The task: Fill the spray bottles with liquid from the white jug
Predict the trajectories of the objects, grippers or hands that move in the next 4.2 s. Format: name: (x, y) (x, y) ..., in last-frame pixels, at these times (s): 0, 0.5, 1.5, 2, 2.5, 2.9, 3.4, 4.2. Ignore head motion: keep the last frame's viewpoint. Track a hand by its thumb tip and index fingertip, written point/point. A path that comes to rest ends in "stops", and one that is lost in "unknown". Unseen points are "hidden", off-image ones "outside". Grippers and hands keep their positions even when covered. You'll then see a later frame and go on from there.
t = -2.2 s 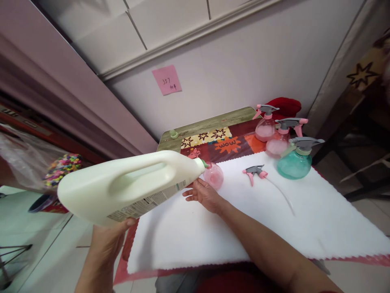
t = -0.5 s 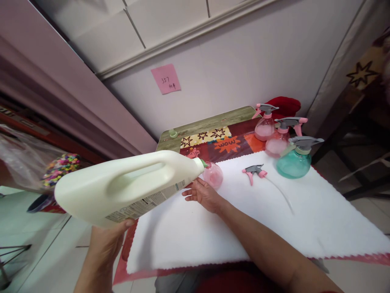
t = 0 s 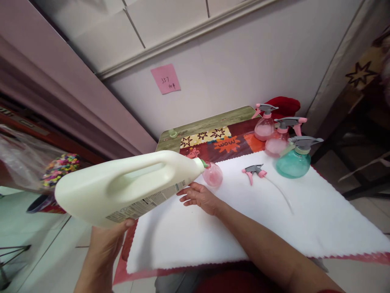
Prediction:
right hand: (186, 192)/(180, 188) (194, 179)/(189, 180) (195, 176)/(189, 178) stops

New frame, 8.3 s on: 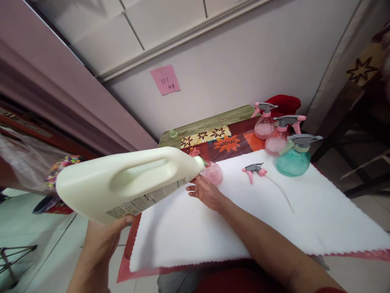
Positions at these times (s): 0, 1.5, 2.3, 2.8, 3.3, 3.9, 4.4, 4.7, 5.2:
left hand: (136, 212)/(123, 188) (136, 210)/(124, 185) (135, 208)/(122, 181) stops

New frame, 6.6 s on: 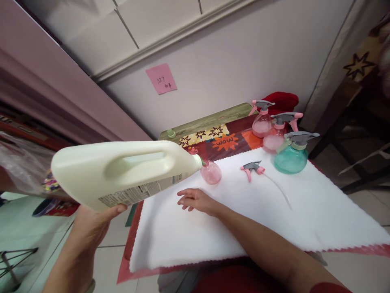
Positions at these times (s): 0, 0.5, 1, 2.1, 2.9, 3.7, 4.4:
white plastic jug with green spout: (123, 174) (123, 173) (122, 172) (122, 170) (122, 169) (122, 166) (122, 163)
right hand: (179, 203)/(176, 196) (179, 216)/(176, 207) stops

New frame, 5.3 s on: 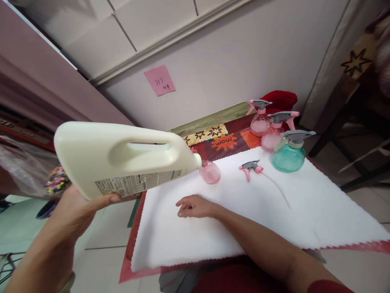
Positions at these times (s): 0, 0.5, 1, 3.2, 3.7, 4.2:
white plastic jug with green spout: (122, 160) (123, 156) (125, 152) hidden (142, 123) (147, 118)

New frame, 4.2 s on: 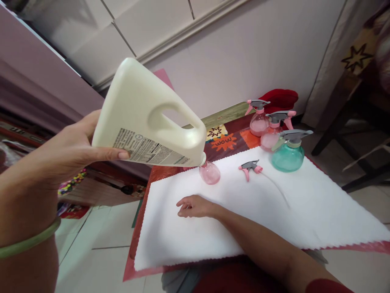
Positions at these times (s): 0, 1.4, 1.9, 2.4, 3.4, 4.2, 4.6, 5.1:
white plastic jug with green spout: (144, 123) (143, 125) (138, 158) (149, 203) hidden (139, 182) (142, 173) (142, 175)
left hand: (128, 156)/(126, 119) (129, 159)/(125, 120) (130, 188)/(124, 167) (151, 226)/(149, 209) unknown
right hand: (178, 217)/(176, 208) (178, 217)/(176, 208) (180, 216)/(177, 207) (168, 210)/(172, 192) (176, 197)/(179, 176) (253, 173)/(258, 170) (254, 174)/(259, 168) (253, 173)/(259, 166)

